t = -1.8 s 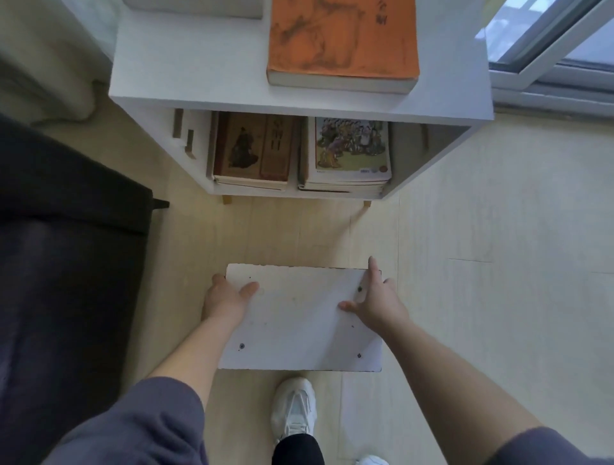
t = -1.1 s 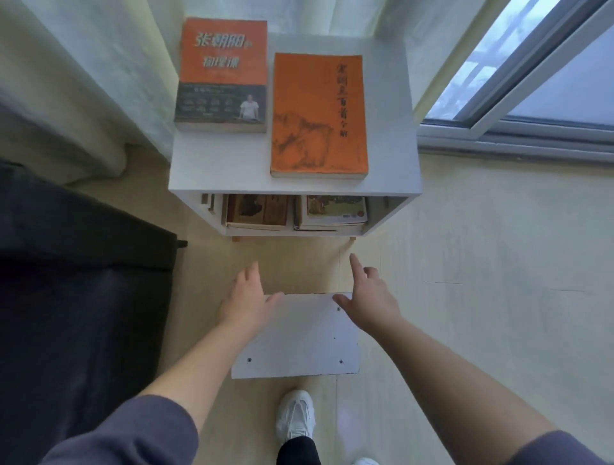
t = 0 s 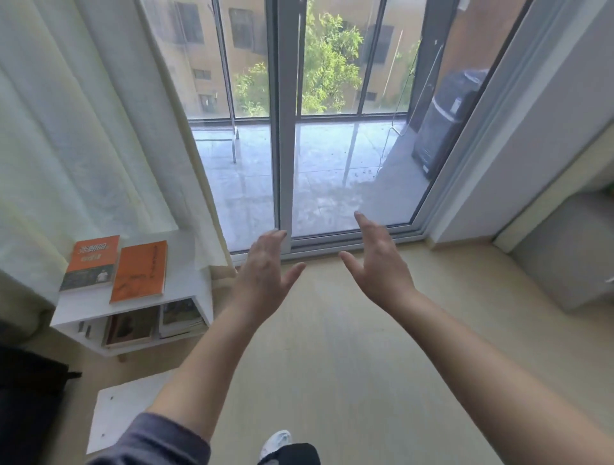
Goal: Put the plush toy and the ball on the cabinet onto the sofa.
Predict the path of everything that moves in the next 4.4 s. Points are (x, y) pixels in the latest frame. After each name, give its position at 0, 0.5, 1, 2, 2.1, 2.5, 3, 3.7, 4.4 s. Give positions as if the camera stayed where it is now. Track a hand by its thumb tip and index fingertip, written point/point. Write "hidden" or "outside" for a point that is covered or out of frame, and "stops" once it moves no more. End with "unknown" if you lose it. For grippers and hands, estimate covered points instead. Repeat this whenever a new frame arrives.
left hand: (300, 263)/(282, 231) (457, 209)/(442, 180) (596, 193)/(580, 170) outside outside outside outside outside outside
right hand: (342, 248)/(358, 208) (512, 198)/(528, 167) outside outside outside outside outside outside outside

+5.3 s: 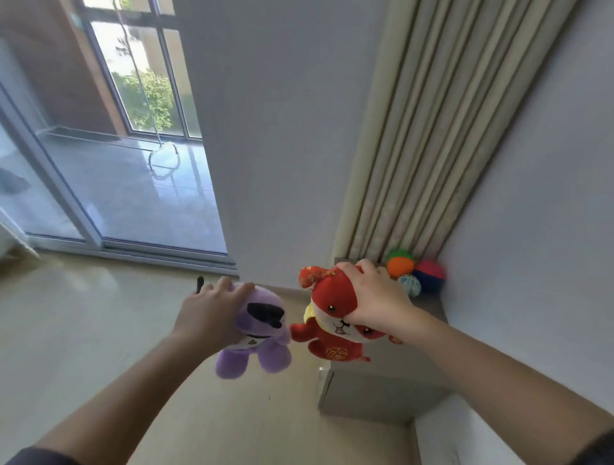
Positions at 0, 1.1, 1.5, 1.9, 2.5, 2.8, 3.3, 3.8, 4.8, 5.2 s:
purple plush toy: (251, 326) outside outside outside outside outside outside hidden outside outside
red plush dog: (338, 316) outside outside outside outside outside outside outside outside outside
left hand: (252, 327)/(254, 286) outside outside outside outside outside unknown
right hand: (336, 314)/(335, 265) outside outside outside outside outside outside outside outside outside

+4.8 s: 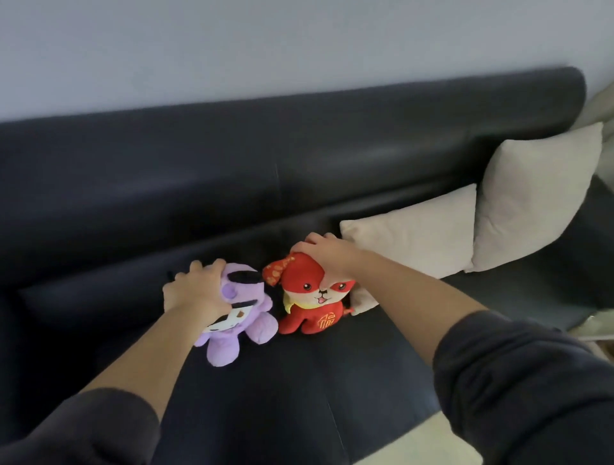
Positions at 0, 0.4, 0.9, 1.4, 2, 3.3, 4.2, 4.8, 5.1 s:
red plush dog: (315, 292) (306, 282) (309, 288) (316, 279) (316, 279) (305, 285) (294, 268) stops
left hand: (236, 308)/(223, 266) (237, 305)/(227, 267) (232, 305)/(225, 268) (248, 303)/(233, 253) (346, 331)/(332, 279) (306, 274)/(296, 236) outside/(475, 376) unknown
right hand: (323, 288)/(292, 249) (311, 275)/(283, 234) (313, 274)/(284, 246) (327, 283)/(305, 240) (445, 367)/(430, 289) (312, 322)/(320, 287) outside unknown

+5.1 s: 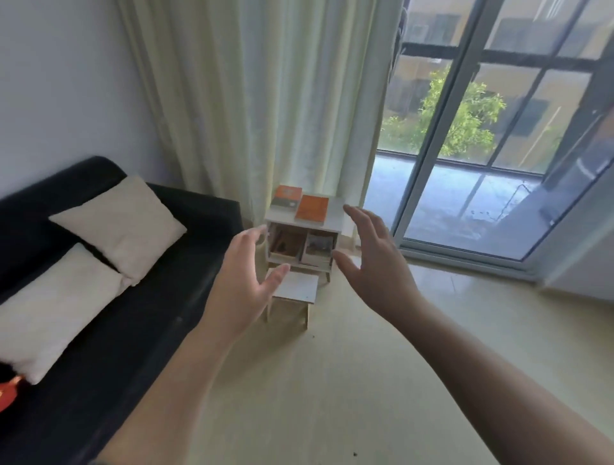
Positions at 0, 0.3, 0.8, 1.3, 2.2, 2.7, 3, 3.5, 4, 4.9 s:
left hand: (289, 262)/(267, 225) (472, 232)/(445, 208) outside outside outside outside outside outside outside outside
right hand: (332, 248)/(345, 203) (505, 231)/(518, 197) outside outside outside outside outside outside outside outside

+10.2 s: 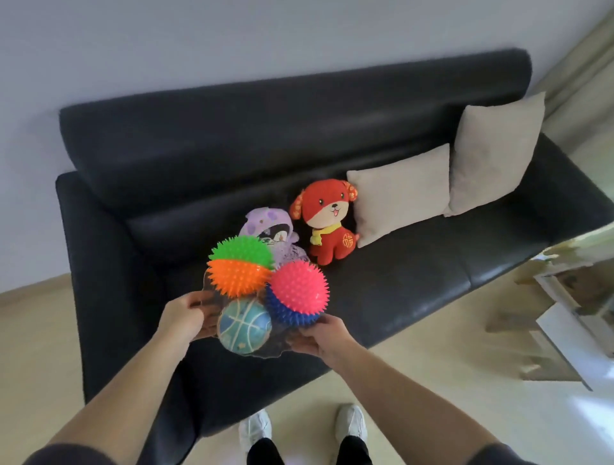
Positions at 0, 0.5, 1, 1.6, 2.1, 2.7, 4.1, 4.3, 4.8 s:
clear bowl of three colorful balls: (265, 297) (215, 296) (212, 290) (209, 288) (206, 289) (202, 284) stops
left hand: (210, 309)/(214, 298) (168, 293)/(178, 300) (170, 284)/(174, 298) (179, 284)/(176, 294) (196, 304)/(175, 290) (192, 305)/(193, 258) (224, 293)/(203, 259) (224, 295)/(201, 259) (266, 246)/(264, 210)
right hand: (303, 337)/(296, 324) (248, 322)/(239, 314) (238, 318)/(231, 310) (230, 312)/(230, 308) (231, 312)/(233, 299) (214, 311)/(216, 264) (238, 283)/(234, 288) (248, 284)/(250, 290) (267, 277)/(276, 265)

